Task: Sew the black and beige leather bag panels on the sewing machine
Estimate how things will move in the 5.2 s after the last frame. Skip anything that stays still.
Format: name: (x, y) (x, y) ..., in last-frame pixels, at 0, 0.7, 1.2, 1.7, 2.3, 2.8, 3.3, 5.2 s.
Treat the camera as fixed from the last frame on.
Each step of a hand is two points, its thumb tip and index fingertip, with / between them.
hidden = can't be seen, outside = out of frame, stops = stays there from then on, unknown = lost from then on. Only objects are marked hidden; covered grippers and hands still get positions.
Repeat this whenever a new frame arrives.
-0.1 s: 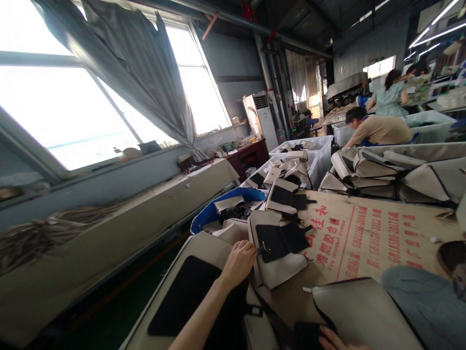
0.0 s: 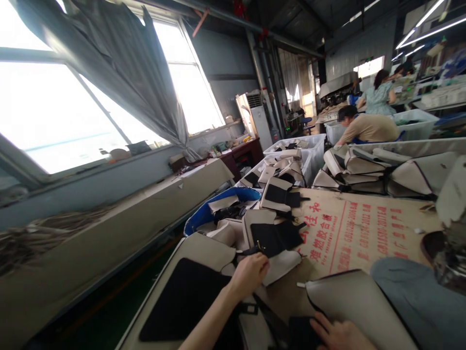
black and beige leather bag: (344, 311) (413, 309) (430, 307) (442, 308) (450, 308) (443, 306) (435, 298) (380, 235)
left hand: (267, 268)/(266, 273) (372, 283)/(366, 295) (388, 277)/(377, 287) (431, 272)/(450, 270) (438, 268)/(453, 264) (443, 271)/(444, 277) (441, 259)/(437, 269) unknown
right hand: (318, 342)/(314, 326) outside outside/(443, 270) outside outside/(449, 283) (461, 282)/(453, 283) (457, 271)/(439, 263) (445, 242)/(417, 240)

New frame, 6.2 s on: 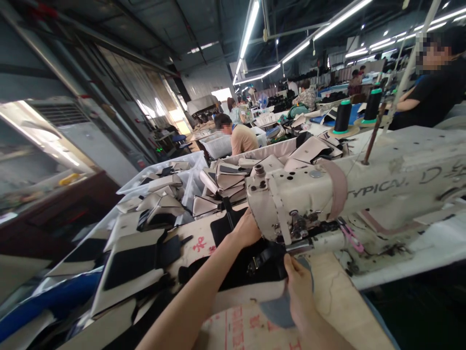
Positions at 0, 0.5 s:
black and beige leather bag: (244, 270) (232, 269)

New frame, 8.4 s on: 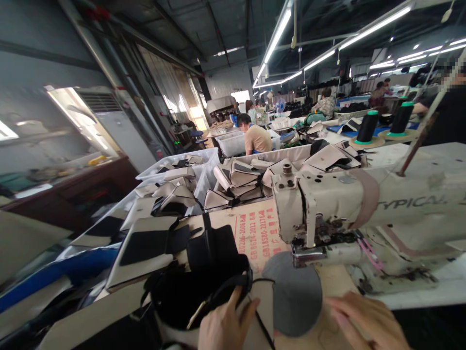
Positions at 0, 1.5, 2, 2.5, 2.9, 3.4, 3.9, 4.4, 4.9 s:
black and beige leather bag: (204, 292) (253, 282) (227, 341) outside outside outside (305, 346) outside outside
left hand: (245, 301)/(236, 286) (265, 297)/(265, 288) unknown

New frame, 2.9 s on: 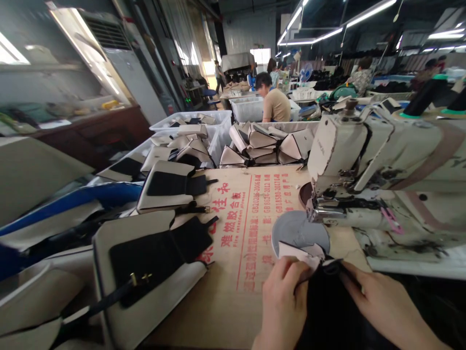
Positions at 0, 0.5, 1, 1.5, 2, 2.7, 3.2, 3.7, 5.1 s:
black and beige leather bag: (322, 306) (315, 289) (312, 270) (325, 284) (321, 275) (326, 267) (324, 265) (319, 265) (285, 242)
left hand: (304, 278)/(313, 276) (301, 227)/(302, 220) (287, 202)/(282, 190) (301, 239)/(313, 230) (303, 234)/(314, 230) (310, 233)/(320, 225) (307, 225)/(314, 227) (306, 227)/(308, 224) (313, 200)/(312, 198)
right hand: (344, 275)/(335, 261) (343, 270)/(323, 248) (341, 267)/(319, 244) (336, 240)/(321, 223) (328, 234)/(315, 231) (325, 234)/(323, 243) (321, 229)/(310, 220) (323, 224)/(312, 223) (317, 207)/(311, 209)

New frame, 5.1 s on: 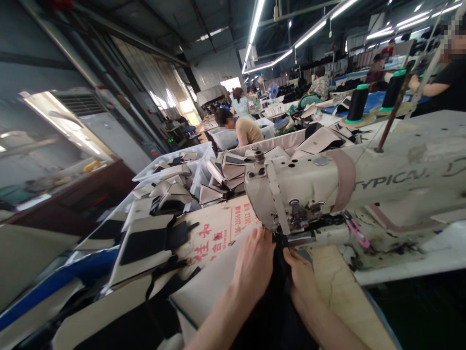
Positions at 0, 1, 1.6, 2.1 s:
black and beige leather bag: (251, 306) (241, 294) (238, 296) (240, 303)
left hand: (276, 243)/(277, 239) (280, 237)/(272, 254) stops

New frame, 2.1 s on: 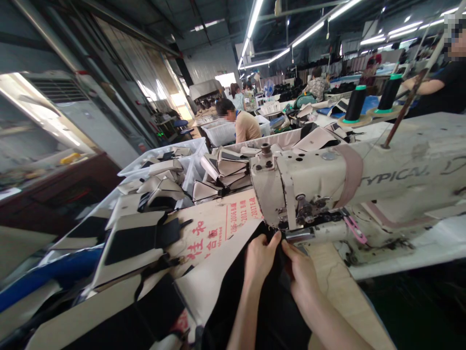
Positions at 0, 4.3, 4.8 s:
black and beige leather bag: (239, 301) (213, 309) (215, 321)
left hand: (279, 234)/(269, 252) (244, 317)/(236, 312) (253, 323)/(245, 315)
right hand: (283, 241)/(281, 241) (316, 300)/(303, 282) (276, 255)/(279, 232)

